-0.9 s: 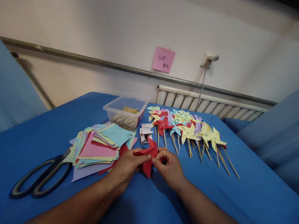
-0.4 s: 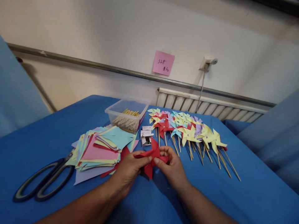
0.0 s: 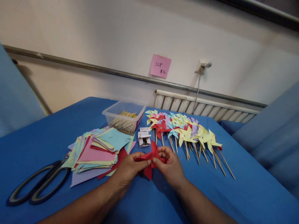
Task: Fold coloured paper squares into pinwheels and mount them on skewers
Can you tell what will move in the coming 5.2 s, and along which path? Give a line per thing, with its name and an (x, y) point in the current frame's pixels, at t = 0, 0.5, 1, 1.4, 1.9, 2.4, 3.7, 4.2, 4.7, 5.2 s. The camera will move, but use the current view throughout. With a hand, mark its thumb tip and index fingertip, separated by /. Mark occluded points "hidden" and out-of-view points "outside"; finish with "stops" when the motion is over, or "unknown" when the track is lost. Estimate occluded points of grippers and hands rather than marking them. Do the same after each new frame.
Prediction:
red paper pinwheel: (151, 159) (149, 164) (146, 155) (134, 140) (139, 146) (136, 142) (137, 144) (138, 146) (137, 145) (133, 141)
small open white box of tacks: (144, 139) (144, 139) (144, 139) (144, 139) (143, 137) hidden (144, 146) (146, 145) (146, 145) (144, 142)
left hand: (153, 160)/(150, 159) (152, 164)/(146, 167) (145, 153)/(139, 156) (134, 140)/(130, 143) (138, 144)/(136, 147) (135, 142)/(134, 144) (136, 142)/(135, 145) (137, 144)/(136, 146) (135, 142)/(135, 146) (133, 140)/(132, 142)
right hand: (152, 157)/(156, 153) (149, 166)/(152, 157) (155, 154)/(156, 154) (151, 154)/(146, 153) (147, 146)/(145, 147) unknown

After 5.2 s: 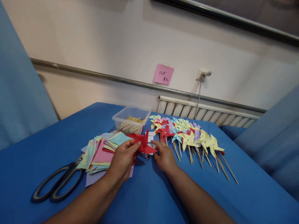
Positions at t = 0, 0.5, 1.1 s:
right hand: (156, 153)/(152, 142) (156, 149)/(151, 144) (153, 143)/(153, 142)

